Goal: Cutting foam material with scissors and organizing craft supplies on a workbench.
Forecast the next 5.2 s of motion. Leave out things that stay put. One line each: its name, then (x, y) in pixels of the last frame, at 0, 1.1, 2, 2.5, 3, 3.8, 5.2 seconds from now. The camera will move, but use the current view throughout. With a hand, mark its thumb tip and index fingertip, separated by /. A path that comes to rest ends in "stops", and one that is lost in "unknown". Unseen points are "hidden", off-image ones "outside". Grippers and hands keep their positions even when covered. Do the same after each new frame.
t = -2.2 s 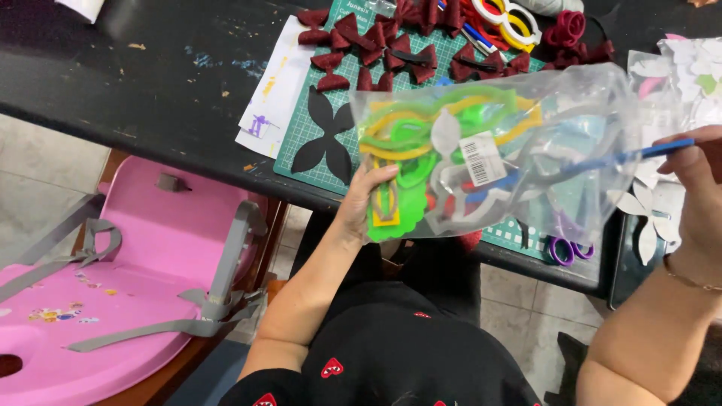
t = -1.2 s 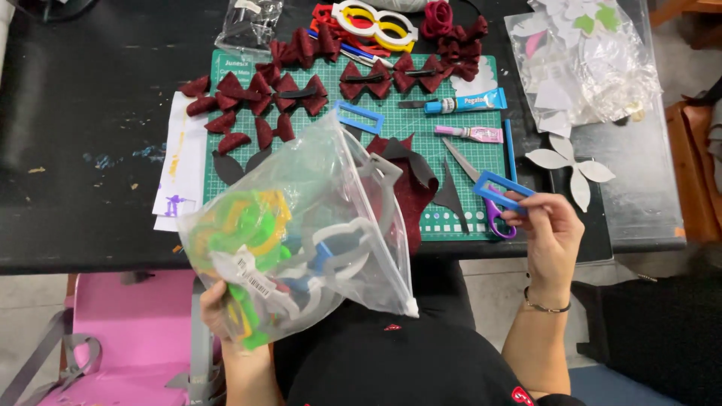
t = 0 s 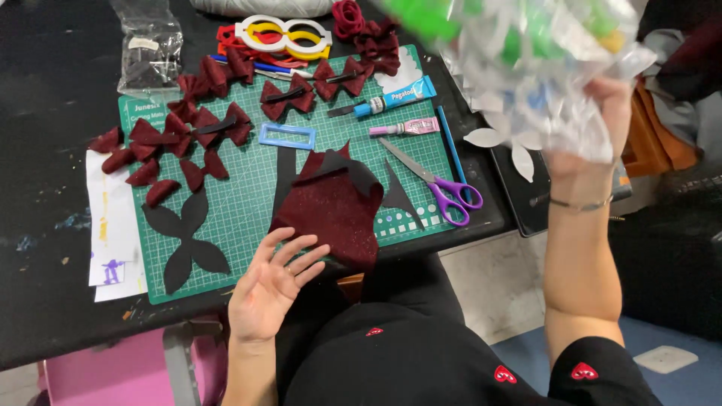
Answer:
clear zip bag of colorful templates: (530, 62) (499, 76) stops
blue rectangular plastic template: hidden (530, 168) (553, 85) hidden hidden hidden hidden
blue rectangular plastic template: (287, 136) (287, 136) (287, 136) (287, 136) (280, 120) (447, 195) (402, 197)
left hand: (261, 265)/(291, 230) (285, 288)/(292, 265) (257, 268)/(261, 250) (273, 157)/(268, 129) (272, 137)/(267, 108) (396, 212)/(400, 186) (389, 242)/(391, 208)
right hand: (578, 77)/(577, 51) (541, 184)/(557, 164) (574, 88)/(567, 77) (555, 119)/(539, 114) (446, 177)/(444, 170) (447, 211)/(454, 202) (408, 210)/(424, 189)

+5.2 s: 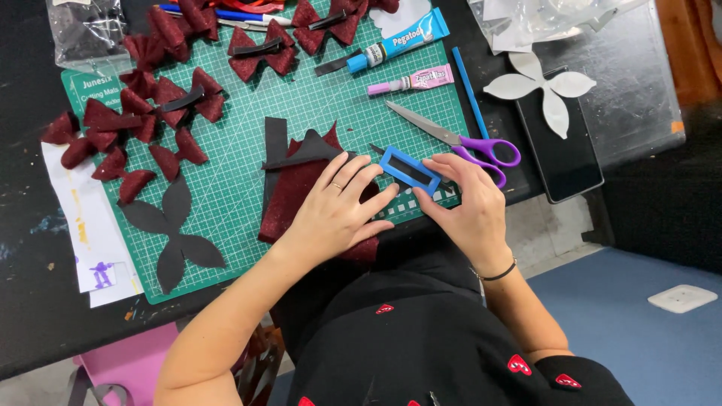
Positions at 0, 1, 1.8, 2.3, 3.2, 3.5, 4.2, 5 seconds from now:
left hand: (396, 222)/(397, 184) (396, 224)/(396, 185) (396, 225)/(394, 187) (397, 225)/(395, 187) (398, 188)/(407, 148) (403, 184)/(410, 151) (405, 182)/(409, 156) (406, 181)/(407, 157)
right hand: (417, 184)/(436, 160) (417, 184)/(441, 156) (415, 186)/(441, 155) (417, 188)/(443, 155) (416, 191)/(441, 156) (417, 189)/(440, 156) (419, 185)/(435, 161) (470, 118)/(487, 119)

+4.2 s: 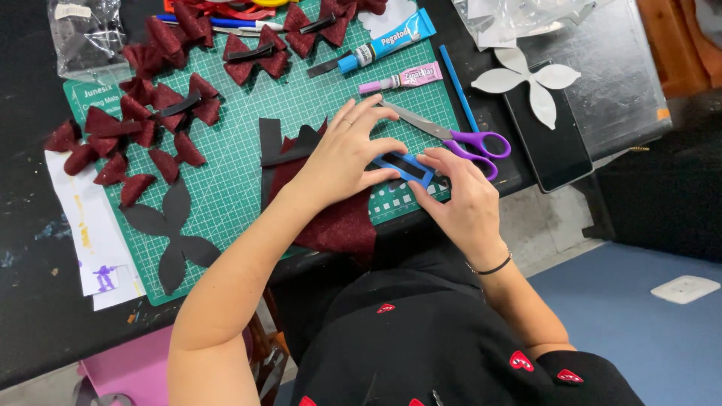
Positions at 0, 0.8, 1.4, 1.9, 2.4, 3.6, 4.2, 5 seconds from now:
blue pencil: (459, 90) (453, 89) (518, 174) (486, 210) (488, 210) (442, 190) stops
right hand: (412, 178)/(426, 152) (461, 112)/(477, 112) (484, 164)/(502, 162) (455, 190)/(475, 199) (459, 192)/(478, 198) (416, 182)/(437, 156) stops

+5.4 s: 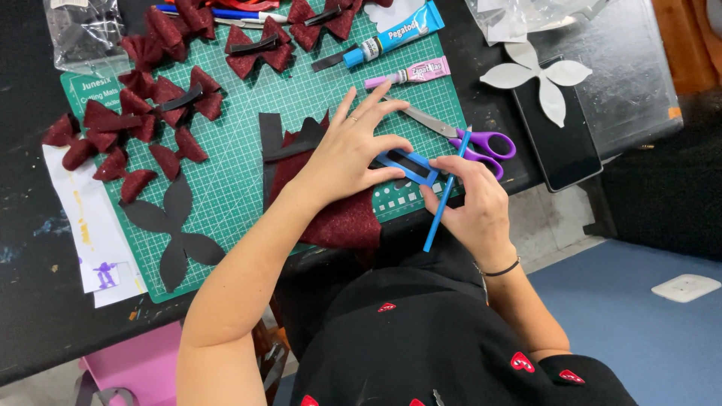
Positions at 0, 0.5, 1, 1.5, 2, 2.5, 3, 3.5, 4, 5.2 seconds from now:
blue pencil: (448, 189) (449, 192) (461, 188) (498, 198) (483, 207) (486, 207) (468, 199) (490, 197) (487, 186) (460, 176)
right hand: (422, 181)/(439, 158) (425, 177)/(434, 162) (433, 181)/(436, 164) (448, 183)/(468, 186) (445, 182)/(465, 191) (446, 181)/(463, 191) (433, 176)/(450, 185) (451, 178)/(469, 187) (447, 168)/(463, 175) (420, 158)/(437, 165)

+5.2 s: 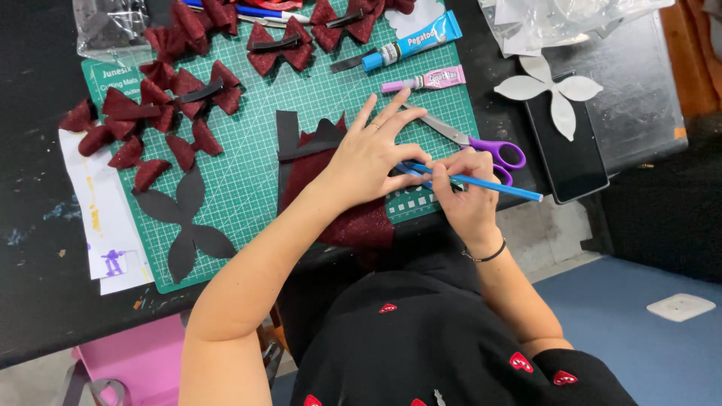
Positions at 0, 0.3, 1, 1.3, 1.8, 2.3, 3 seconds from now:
blue rectangular plastic template: (420, 174) (420, 173) (422, 173) (421, 172) (421, 173) (422, 169) (348, 91)
blue pencil: (474, 182) (474, 184) (509, 193) (513, 193) (513, 198) (551, 177) (498, 96)
left hand: (424, 182)/(421, 162) (422, 182)/(421, 161) (421, 183)/(422, 160) (420, 183)/(421, 160) (421, 183)/(422, 160) (423, 181)/(425, 156) (347, 107)/(341, 76)
right hand: (434, 162)/(451, 170) (435, 164)/(451, 172) (466, 174)/(479, 180) (473, 173)/(483, 180) (473, 173)/(484, 183) (505, 170)/(514, 152) (490, 153)/(488, 146)

